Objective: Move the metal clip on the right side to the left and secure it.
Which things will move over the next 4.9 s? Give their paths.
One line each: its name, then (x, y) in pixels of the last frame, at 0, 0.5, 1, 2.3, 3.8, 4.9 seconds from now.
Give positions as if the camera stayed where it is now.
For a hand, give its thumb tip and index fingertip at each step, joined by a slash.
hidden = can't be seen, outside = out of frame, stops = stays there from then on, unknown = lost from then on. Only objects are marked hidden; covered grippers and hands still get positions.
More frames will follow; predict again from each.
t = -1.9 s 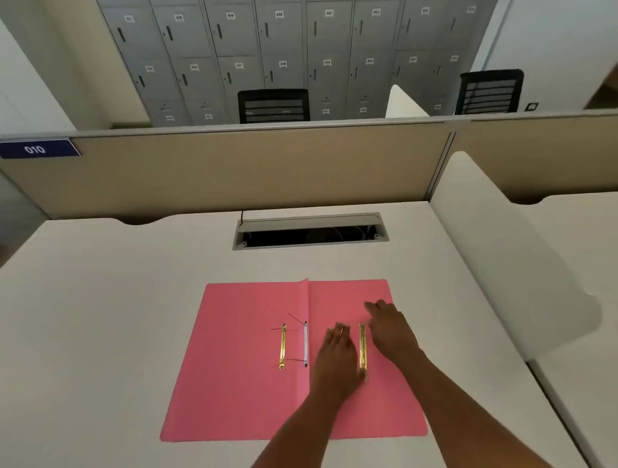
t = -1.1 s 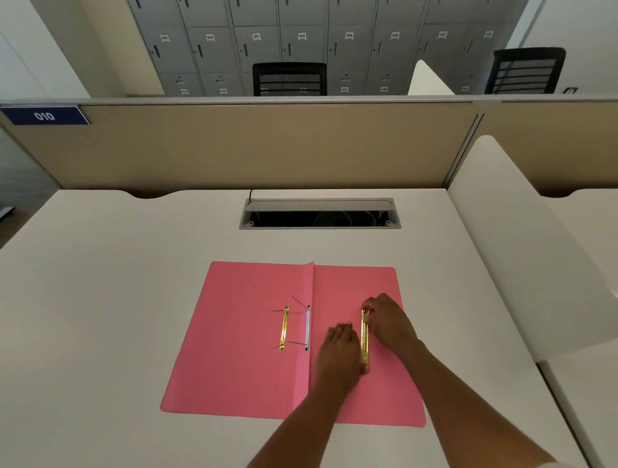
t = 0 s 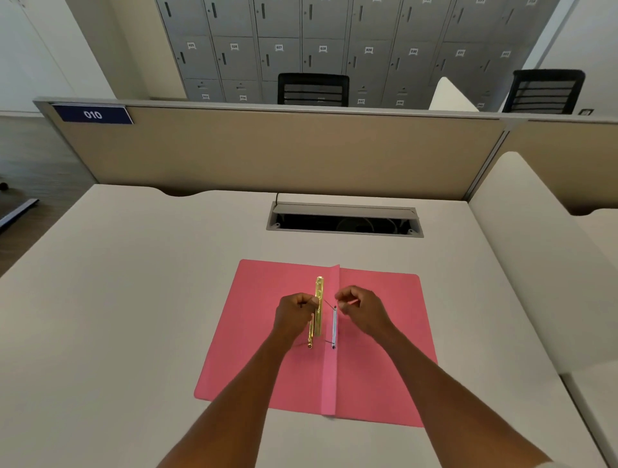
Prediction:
gold metal clip: (319, 306) (311, 320) (316, 317) (319, 317) (324, 322) (334, 327)
left hand: (313, 304)/(318, 306) (308, 316)/(312, 319) (313, 313)/(317, 315) (315, 314)/(319, 315) (320, 318)/(322, 322) (329, 329)/(328, 329)
right hand: (341, 309)/(336, 302) (329, 349)/(323, 344) (328, 344)/(324, 342) (329, 343)/(325, 341) (331, 308)/(326, 301) (338, 339)/(343, 336)

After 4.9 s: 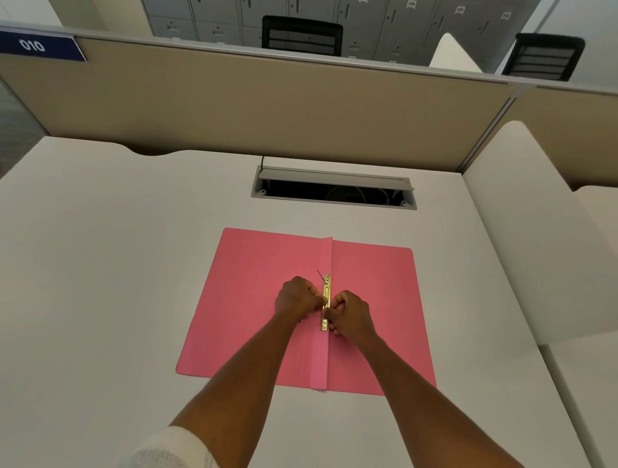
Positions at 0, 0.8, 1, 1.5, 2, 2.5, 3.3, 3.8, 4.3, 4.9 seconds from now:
left hand: (321, 304)/(320, 304) (328, 301)/(318, 299) (326, 302)/(316, 300) (327, 299)/(316, 295) (327, 298)/(327, 279) (325, 296)/(328, 283) (325, 297)/(328, 287) (326, 299)/(328, 290) (324, 299)/(329, 286) (325, 308)/(326, 285)
right hand: (329, 314)/(334, 311) (327, 278)/(325, 277) (328, 278)/(325, 276) (325, 277)/(324, 274) (329, 275)/(328, 274) (332, 276)/(332, 274) (334, 275)/(332, 273) (334, 277)/(334, 275) (326, 317)/(332, 319) (335, 332)/(325, 331)

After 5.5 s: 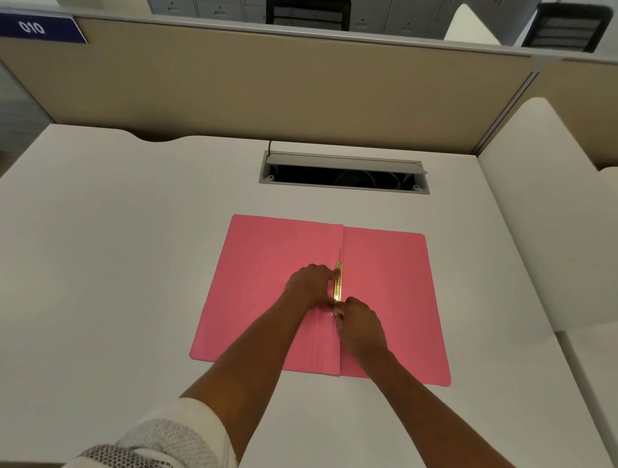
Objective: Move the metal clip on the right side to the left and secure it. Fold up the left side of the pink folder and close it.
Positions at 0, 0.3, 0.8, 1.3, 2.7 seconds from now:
left hand: (337, 307)/(333, 276) (333, 306)/(332, 278) (333, 305)/(334, 274) (334, 306)/(334, 276) (261, 286)/(242, 268)
right hand: (339, 310)/(334, 311) (349, 315)/(338, 312) (344, 323)/(337, 320) (355, 317)/(353, 307) (374, 301)/(392, 279)

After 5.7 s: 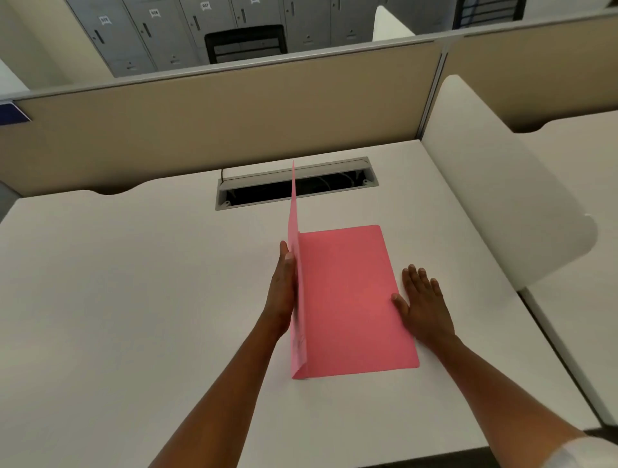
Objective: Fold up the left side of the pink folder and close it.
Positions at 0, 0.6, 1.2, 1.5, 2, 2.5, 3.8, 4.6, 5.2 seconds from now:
pink folder: (328, 294) (350, 298) (350, 299) (350, 299) (348, 298) (331, 293) (166, 232) stops
left hand: (294, 253)/(298, 250) (340, 305)/(315, 272) (339, 314)/(316, 279) (311, 301)/(292, 284) (300, 300)/(291, 315) (282, 294)/(276, 289) (124, 244)/(122, 233) (129, 243)/(125, 237) (183, 243)/(172, 225)
right hand: (396, 295)/(408, 271) (410, 294)/(420, 269) (410, 294)/(420, 269) (412, 289)/(417, 270) (392, 297)/(404, 274) (366, 295)/(383, 270) (201, 235)/(202, 205) (203, 235)/(214, 221) (187, 242)/(199, 219)

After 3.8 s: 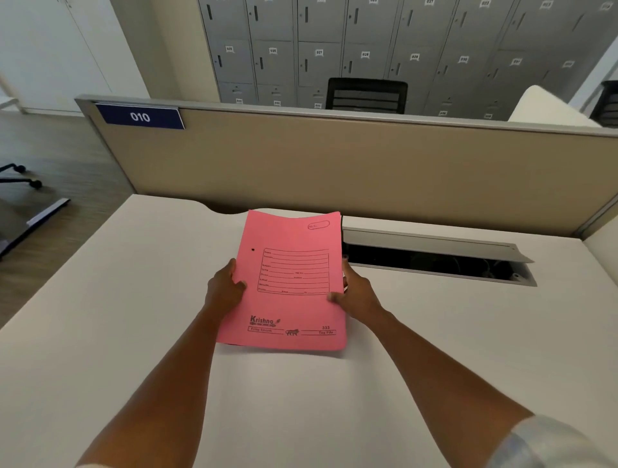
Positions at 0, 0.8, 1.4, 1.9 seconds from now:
left hand: (242, 282)/(240, 267) (243, 280)/(237, 270) (300, 297)/(290, 271) (300, 296)/(289, 270)
right hand: (328, 296)/(336, 261) (324, 293)/(337, 279) (306, 297)/(321, 272) (305, 297)/(321, 272)

